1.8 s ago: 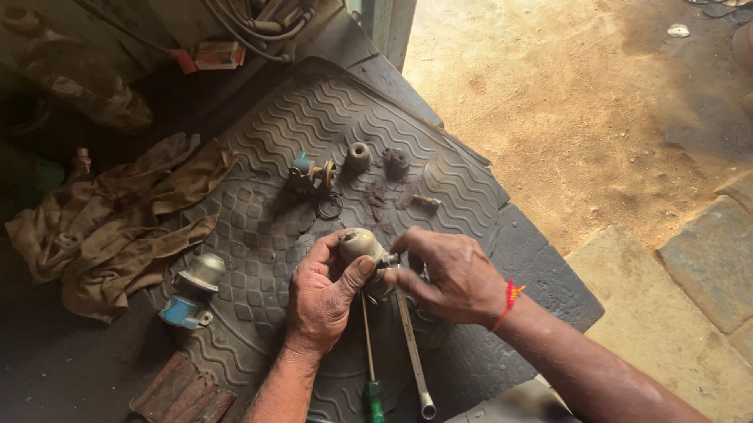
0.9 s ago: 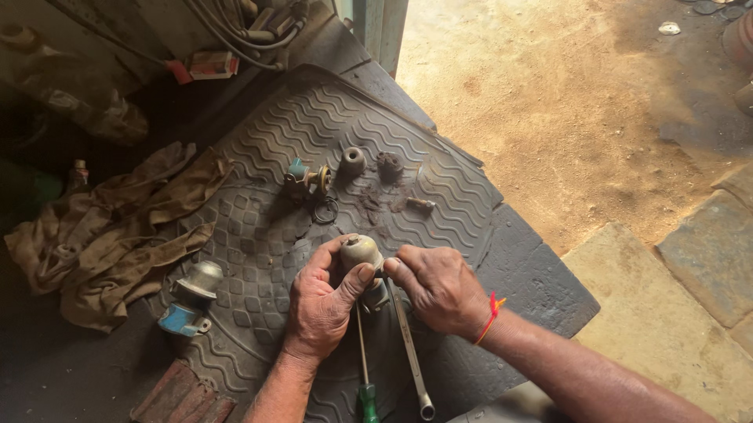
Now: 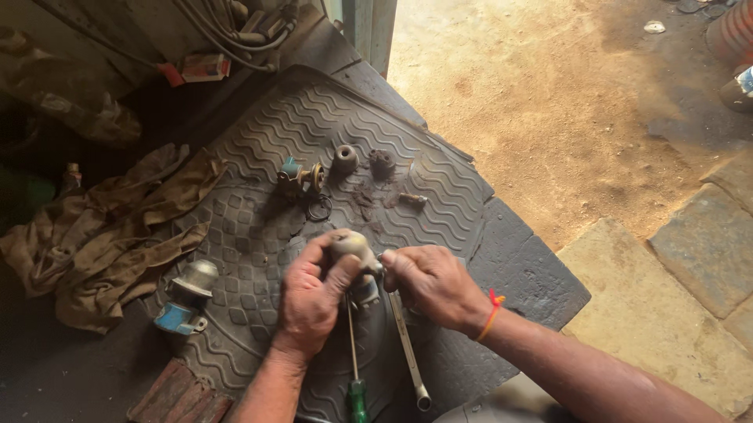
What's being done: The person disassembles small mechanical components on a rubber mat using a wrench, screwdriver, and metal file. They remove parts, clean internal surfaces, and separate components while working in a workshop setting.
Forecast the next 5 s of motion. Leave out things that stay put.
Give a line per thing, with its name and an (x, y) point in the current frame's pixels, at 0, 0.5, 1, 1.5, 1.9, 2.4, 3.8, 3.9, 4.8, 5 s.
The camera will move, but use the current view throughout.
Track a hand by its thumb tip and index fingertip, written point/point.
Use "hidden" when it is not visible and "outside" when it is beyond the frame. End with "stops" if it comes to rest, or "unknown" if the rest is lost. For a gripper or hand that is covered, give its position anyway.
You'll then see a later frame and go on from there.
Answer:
metal valve body with spring: (364, 283) (301, 261) (268, 235) (272, 218) (266, 217) (265, 219) (305, 247) (304, 247) hidden hidden
domed metal cap: (349, 248) (299, 219) (282, 200) (291, 186) (286, 186) (285, 189) (308, 227) (308, 228) (315, 231) (315, 232)
green-handled screwdriver: (355, 370) (353, 326) (405, 313) (393, 312) (386, 316) (380, 316) (373, 341) stops
silver ring wrench: (405, 337) (405, 337) (405, 337) (405, 337) (405, 337) (405, 337) (393, 321) (395, 308) (355, 245) (341, 252)
left hand: (352, 257)/(354, 234) (288, 219)/(305, 208) (276, 191)/(294, 195) (286, 172)/(303, 183) (285, 174)/(299, 184) (284, 175)/(298, 188) (330, 247)/(316, 219) (329, 246)/(315, 217) (329, 253)/(333, 203) (330, 251)/(331, 213)
right hand: (387, 255)/(395, 280) (347, 352)/(349, 331) (400, 311)/(387, 272) (387, 314)/(367, 278) (377, 318)/(359, 280) (375, 316)/(354, 282) (394, 318)/(411, 306) (399, 302)/(410, 292) (365, 237)/(365, 228) (364, 242)/(355, 233)

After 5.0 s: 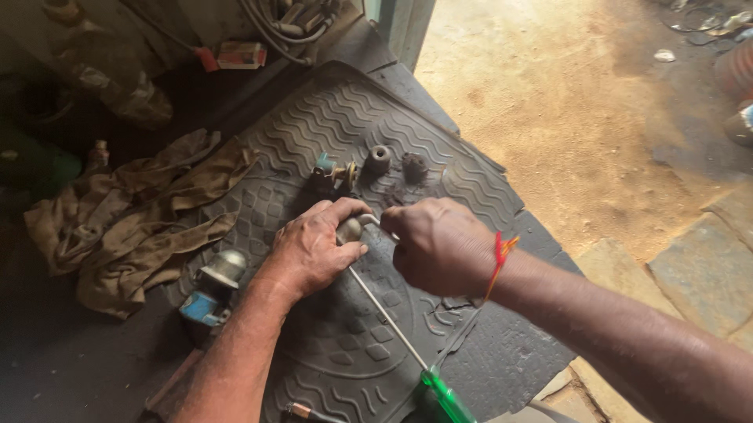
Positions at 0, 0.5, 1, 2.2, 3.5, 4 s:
domed metal cap: (348, 230) (350, 231) (349, 227) (337, 231) (335, 227) (317, 238)
silver ring wrench: (421, 256) (416, 266) (416, 270) (422, 243) (419, 209) (398, 217)
left hand: (364, 250)/(365, 212) (365, 252)/(365, 212) (364, 245)/(365, 203) (362, 242)/(349, 222) (360, 240)/(345, 218) (349, 251)/(333, 232)
right hand: (404, 243)/(393, 234) (409, 281)/(400, 244) (417, 292)/(405, 247) (426, 245)/(423, 238) (408, 195)/(395, 164) (385, 227)/(385, 208)

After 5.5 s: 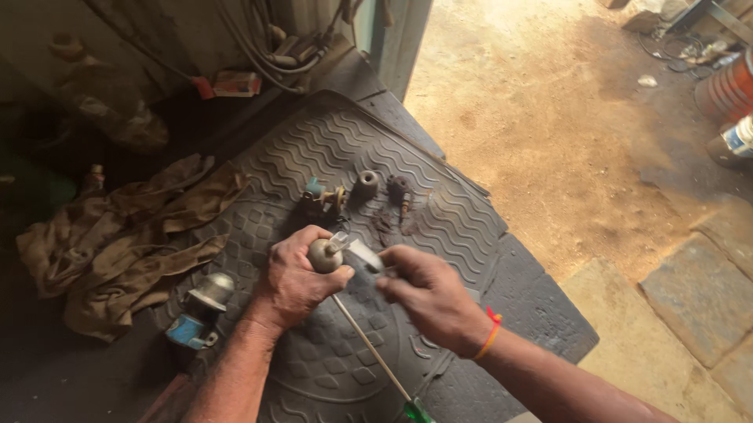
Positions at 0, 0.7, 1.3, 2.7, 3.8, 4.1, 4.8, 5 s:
domed metal cap: (325, 255) (372, 239) (398, 230) (395, 243) (397, 244) (401, 243) stops
green-handled screwdriver: (381, 362) (402, 355) (424, 355) (422, 377) stops
silver ring wrench: (388, 270) (419, 341) stops
left hand: (347, 270)/(334, 249) (378, 267)/(365, 238) (400, 249)/(398, 222) (373, 226)/(375, 225) stops
right hand: (375, 281)/(373, 274) (385, 222)/(387, 248) (415, 213)/(415, 234) (412, 232)/(420, 249) (414, 231)/(421, 248) (417, 240)/(424, 247) (420, 234)/(433, 243) (420, 241)/(428, 245)

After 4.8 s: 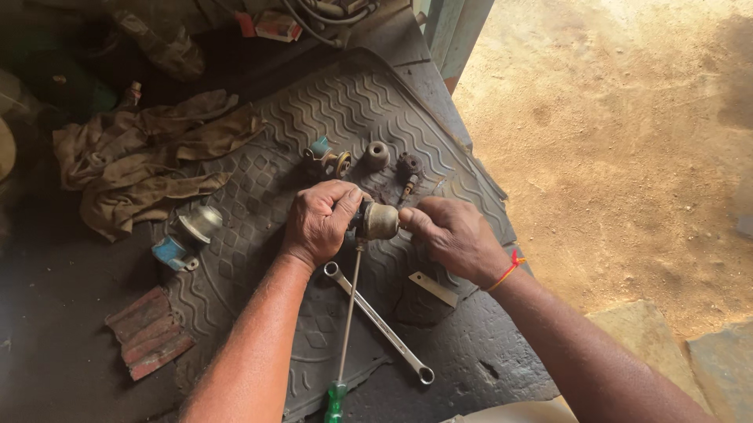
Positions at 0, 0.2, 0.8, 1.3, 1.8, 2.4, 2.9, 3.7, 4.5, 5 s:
metal valve body with spring: (358, 221) (360, 222) (357, 219) (359, 219) (360, 217) (363, 213) (359, 217) (360, 216) (360, 214) (357, 204)
domed metal cap: (381, 221) (384, 222) (381, 220) (384, 225) (407, 225) (459, 212) (444, 221) (467, 200) (464, 228) (458, 227)
green-handled screwdriver: (344, 352) (344, 354) (344, 350) (343, 349) (343, 350) (344, 342) (339, 347) (340, 348) (337, 342) (325, 334)
left hand: (358, 191)/(364, 197) (358, 191)/(362, 197) (357, 190)/(361, 194) (355, 186)/(359, 192) (353, 186)/(358, 191) (353, 184)/(360, 189) (349, 188)/(354, 192) (351, 189)/(354, 194) (350, 183)/(357, 189) (344, 176)/(355, 177)
right hand: (401, 216)/(417, 230) (397, 223)/(410, 230) (401, 221)/(410, 224) (401, 224)/(415, 228) (398, 248)/(400, 203) (448, 236)/(456, 199) (441, 237)/(440, 213) (453, 216)/(457, 196) (454, 250)/(468, 218) (452, 256)/(468, 215)

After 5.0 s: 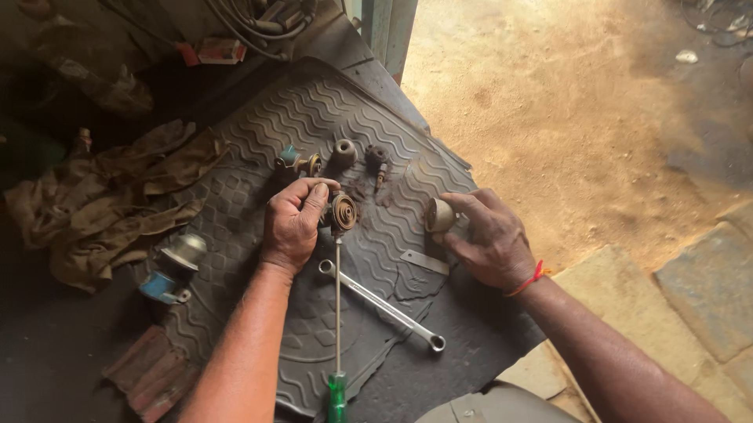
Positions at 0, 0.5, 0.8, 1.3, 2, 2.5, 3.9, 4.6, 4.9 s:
metal valve body with spring: (341, 213) (339, 208) (338, 212) (336, 214) (337, 211) (329, 195) (380, 230) stops
domed metal cap: (439, 215) (418, 214) stops
green-handled screwdriver: (338, 343) (336, 338) (336, 343) (339, 343) (339, 342) (364, 321) (306, 326) stops
silver ring wrench: (381, 305) (381, 305) (381, 305) (381, 305) (387, 308) (419, 308) stops
flat metal blade with hole: (425, 262) (425, 262) (425, 262) (425, 262) (425, 262) (425, 262) (425, 262) (435, 256) (443, 267)
left hand: (324, 188)/(334, 188) (318, 187)/(328, 179) (319, 187)/(329, 179) (319, 189)/(331, 183) (317, 186)/(328, 180) (297, 172)/(308, 171) (385, 241)/(373, 202) (387, 239)/(363, 221) (386, 240)/(362, 220)
right hand: (440, 240)/(446, 199) (437, 233)/(428, 189) (387, 227)/(390, 218) (348, 218)/(348, 210) (397, 335)/(393, 310) (363, 343)/(368, 327) (480, 293)/(483, 270) (445, 269)/(450, 249) (444, 275)/(452, 266)

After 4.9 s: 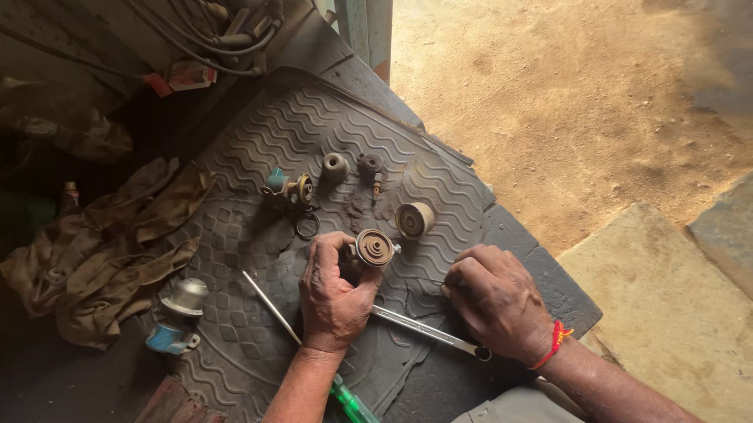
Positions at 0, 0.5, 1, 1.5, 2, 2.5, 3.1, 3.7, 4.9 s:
flat metal blade with hole: (447, 283) (450, 260) (430, 273) (409, 285) (407, 267) (403, 271) (396, 275) (403, 254) hidden
right hand: (449, 290)/(457, 280) (464, 278)/(460, 263) (462, 286)/(456, 254) (427, 289)/(417, 285) (419, 273)/(415, 276) (417, 276)/(413, 279) (401, 279)/(397, 281) (406, 255)/(401, 255) (336, 228)/(323, 221)

